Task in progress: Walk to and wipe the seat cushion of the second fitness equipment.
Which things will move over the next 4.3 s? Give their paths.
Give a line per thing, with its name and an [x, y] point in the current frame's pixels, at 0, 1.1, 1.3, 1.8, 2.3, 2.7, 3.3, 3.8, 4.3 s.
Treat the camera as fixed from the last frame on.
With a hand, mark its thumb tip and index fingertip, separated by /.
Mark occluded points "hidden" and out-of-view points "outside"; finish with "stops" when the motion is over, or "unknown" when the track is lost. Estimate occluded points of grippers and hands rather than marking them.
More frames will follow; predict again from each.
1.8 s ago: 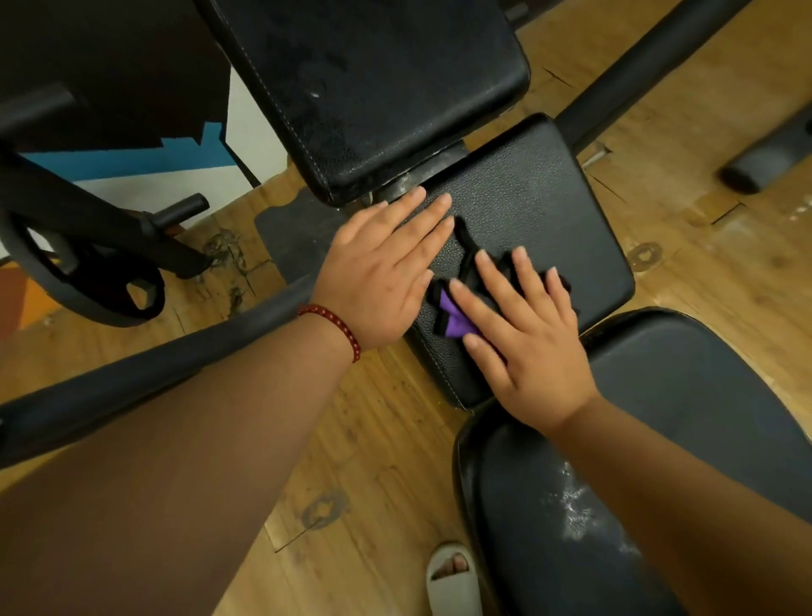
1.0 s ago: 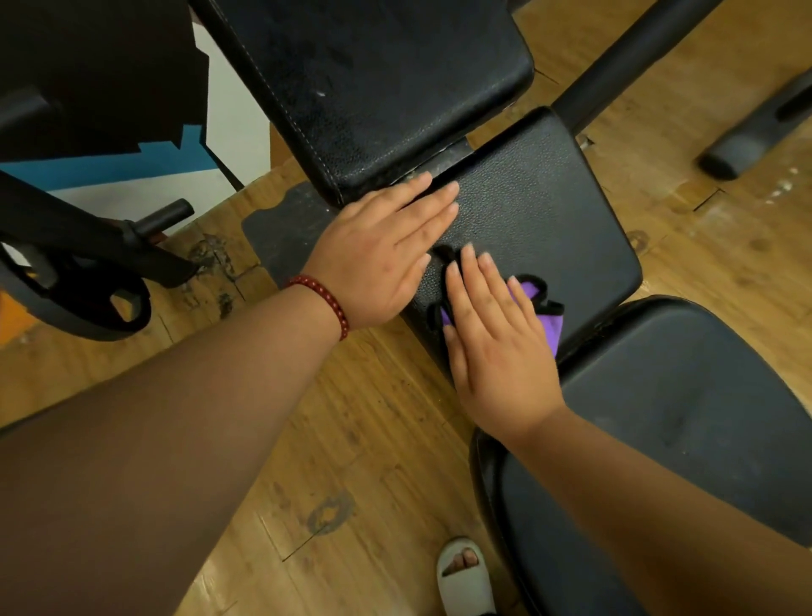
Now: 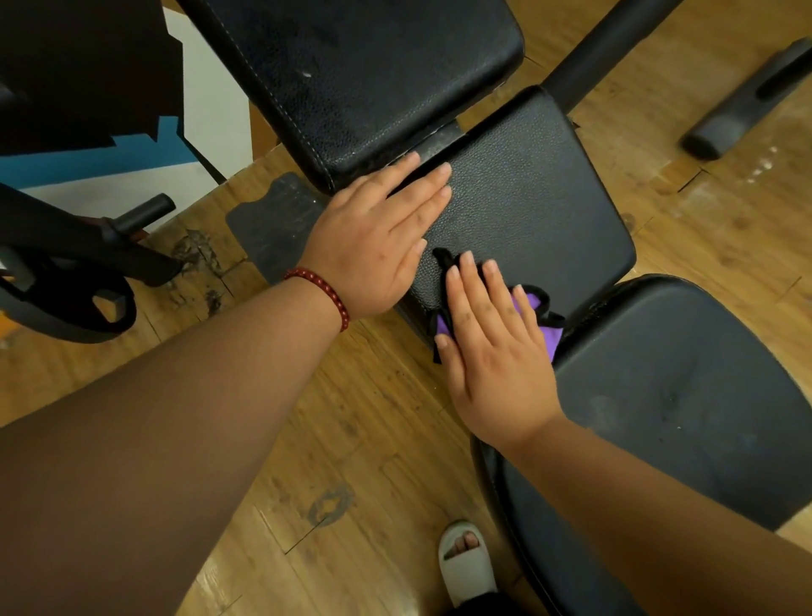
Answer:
purple and black cleaning cloth: [497, 320] [580, 240] [587, 273] [613, 235] [620, 204] [613, 188] [618, 196] [612, 183] [601, 166]
left hand: [420, 234]/[439, 184] [432, 234]/[439, 188] [467, 240]/[446, 194] [553, 191]/[523, 120] [552, 183]/[521, 113] [561, 191]/[532, 120] [564, 201]/[536, 127] stops
right hand: [445, 326]/[458, 267] [539, 227]/[561, 180] [547, 265]/[567, 215] [589, 237]/[605, 186] [594, 201]/[602, 218] [585, 184]/[602, 209] [594, 194]/[601, 214] [590, 173]/[604, 200] [585, 154]/[593, 182]

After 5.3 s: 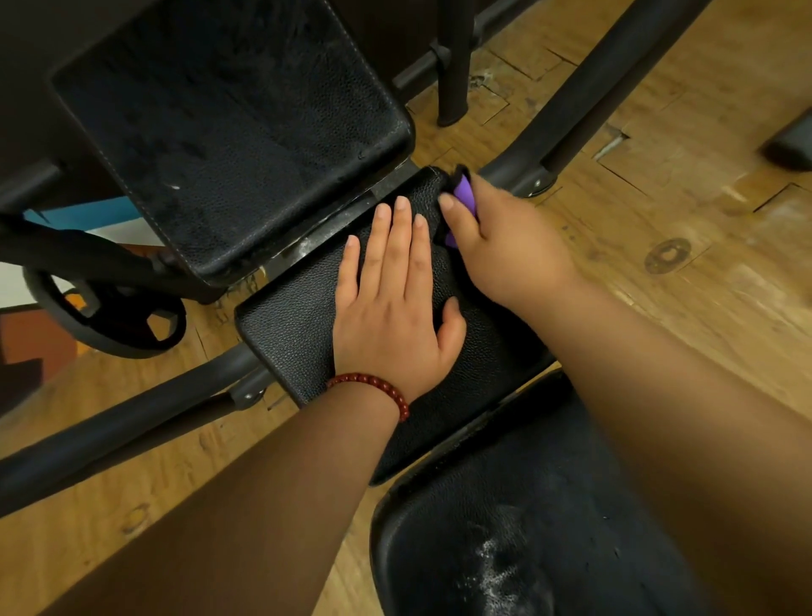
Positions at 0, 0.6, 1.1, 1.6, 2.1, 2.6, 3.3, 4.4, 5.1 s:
purple and black cleaning cloth: [462, 206] [466, 238] [435, 241] [440, 265] [274, 353] [294, 320] [257, 321] [285, 364] [268, 340]
left hand: [445, 294]/[407, 213] [382, 290]/[361, 222] [312, 327]/[300, 257] [302, 325]/[284, 261] [183, 400]/[178, 341] [314, 334]/[223, 295] [285, 310]/[214, 310] [267, 348]/[261, 331] [242, 328]/[235, 315]
right hand: [440, 193]/[448, 193] [460, 253]/[472, 184] [368, 253]/[360, 204] [364, 251]/[384, 186] [235, 346]/[227, 278] [339, 317]/[349, 254] [337, 322]/[346, 260] [335, 339]/[320, 279] [339, 341]/[320, 280]

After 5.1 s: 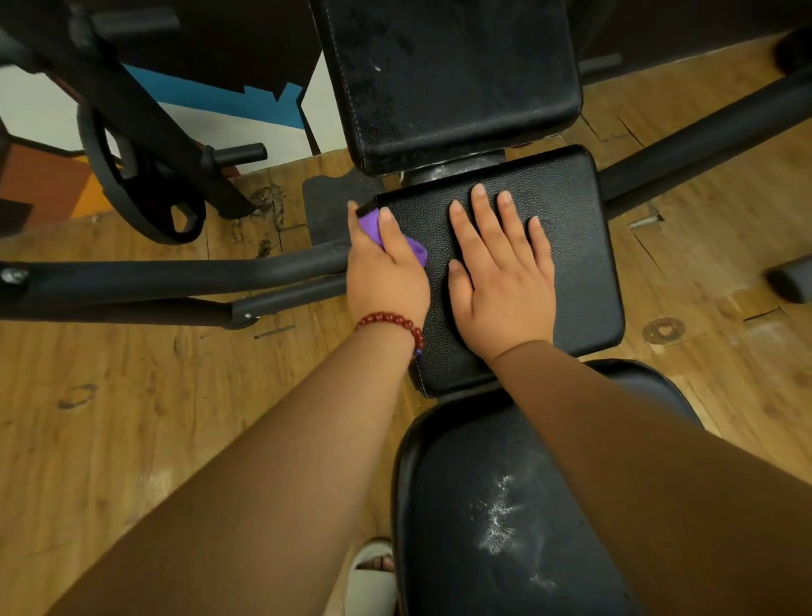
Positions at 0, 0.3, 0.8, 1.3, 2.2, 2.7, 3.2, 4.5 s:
purple and black cleaning cloth: [386, 238] [400, 281] [409, 322] [412, 326] [443, 429] [463, 427] [461, 440] [451, 498]
left hand: [381, 213]/[358, 207] [396, 255]/[358, 235] [409, 296]/[367, 270] [412, 305]/[380, 296] [490, 449]/[457, 399] [484, 423]/[415, 387] [475, 458]/[475, 400] [480, 513]/[469, 458]
right hand: [459, 257]/[463, 200] [457, 260]/[463, 203] [475, 296]/[483, 241] [482, 314]/[490, 259] [533, 420]/[533, 362] [533, 428]/[536, 373] [533, 428]/[538, 375] [538, 437]/[539, 381]

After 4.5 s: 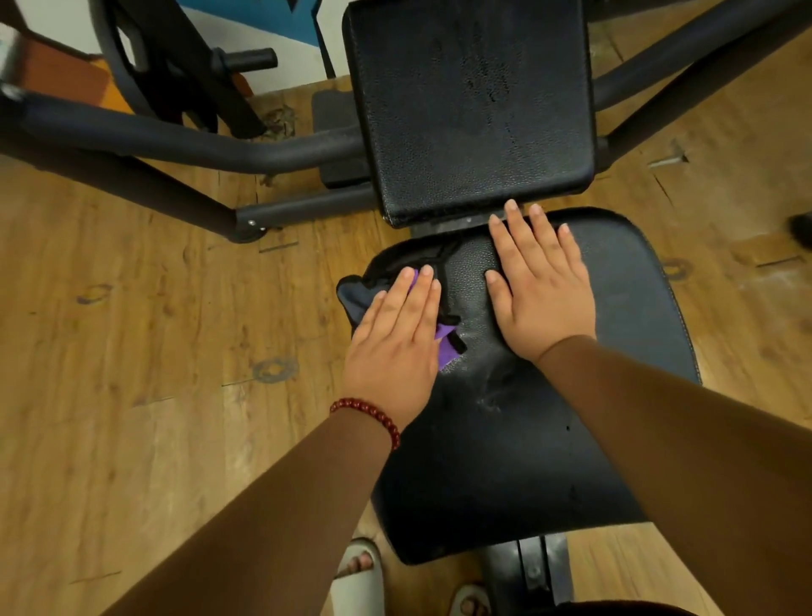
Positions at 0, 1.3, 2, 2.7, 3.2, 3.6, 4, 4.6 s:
purple and black cleaning cloth: [403, 315] [403, 283] [414, 326] [397, 303] [391, 324] [388, 345] [392, 368] [393, 390]
left hand: [431, 334]/[423, 275] [429, 301]/[418, 243] [446, 353]/[438, 292] [431, 307]/[391, 264] [424, 315]/[370, 292] [418, 331]/[362, 312] [424, 353]/[368, 338] [427, 375]/[372, 358]
right hand: [493, 265]/[501, 214] [499, 292]/[502, 237] [499, 292]/[501, 239] [498, 301]/[500, 244] [489, 332]/[467, 283] [490, 331]/[468, 283] [489, 332]/[465, 285] [485, 376]/[466, 324]

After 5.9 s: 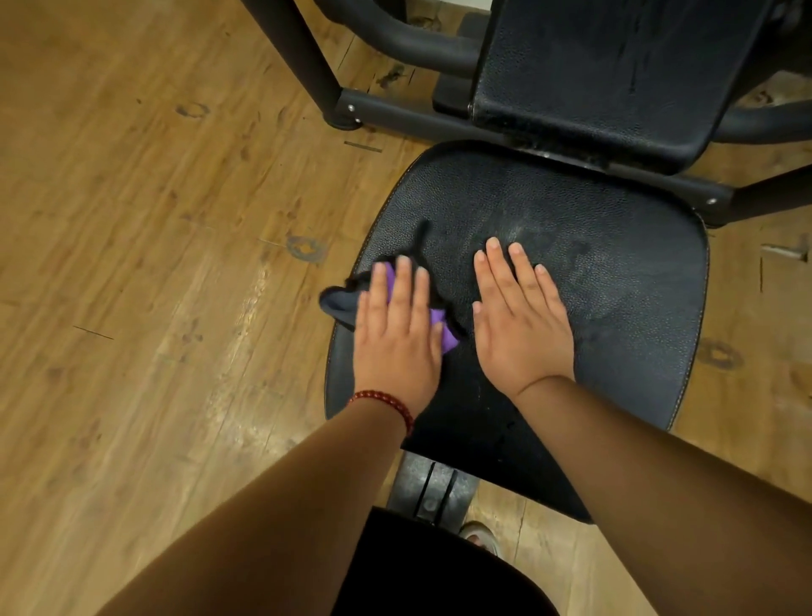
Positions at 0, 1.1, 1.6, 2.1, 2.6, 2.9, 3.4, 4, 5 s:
purple and black cleaning cloth: [393, 307] [378, 331] [372, 344] [364, 351] [367, 363] [381, 387] [380, 386] [413, 367] [420, 362]
left hand: [433, 318]/[411, 271] [411, 331]/[378, 292] [402, 341]/[366, 306] [390, 348]/[355, 314] [401, 376]/[390, 329] [408, 416]/[421, 374] [414, 417]/[422, 370] [457, 397]/[444, 343] [454, 397]/[453, 344]
right hand: [481, 297]/[488, 249] [479, 301]/[488, 251] [457, 360]/[464, 309] [458, 360]/[466, 309] [455, 360]/[466, 308] [456, 360]/[466, 309] [454, 358]/[467, 309] [485, 363]/[493, 319] [490, 376]/[500, 333]

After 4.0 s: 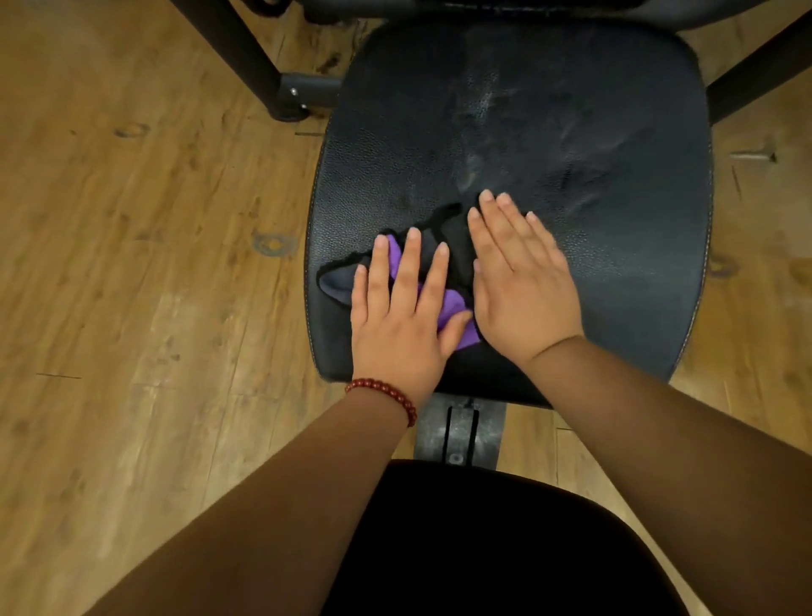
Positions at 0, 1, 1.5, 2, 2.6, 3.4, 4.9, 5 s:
purple and black cleaning cloth: [403, 282] [410, 276] [422, 253] [441, 294] [448, 292] [473, 318] [465, 331] [471, 320]
left hand: [460, 305]/[433, 246] [457, 306]/[443, 249] [473, 273]/[458, 203] [395, 268]/[386, 206] [381, 276]/[377, 226] [389, 291]/[393, 241] [389, 295]/[394, 252] [387, 295]/[394, 253]
right hand: [483, 256]/[482, 205] [491, 264]/[492, 219] [510, 258]/[512, 203] [484, 280]/[473, 227] [431, 319]/[432, 270] [447, 336]/[435, 293] [446, 342]/[431, 299] [446, 332]/[432, 282]

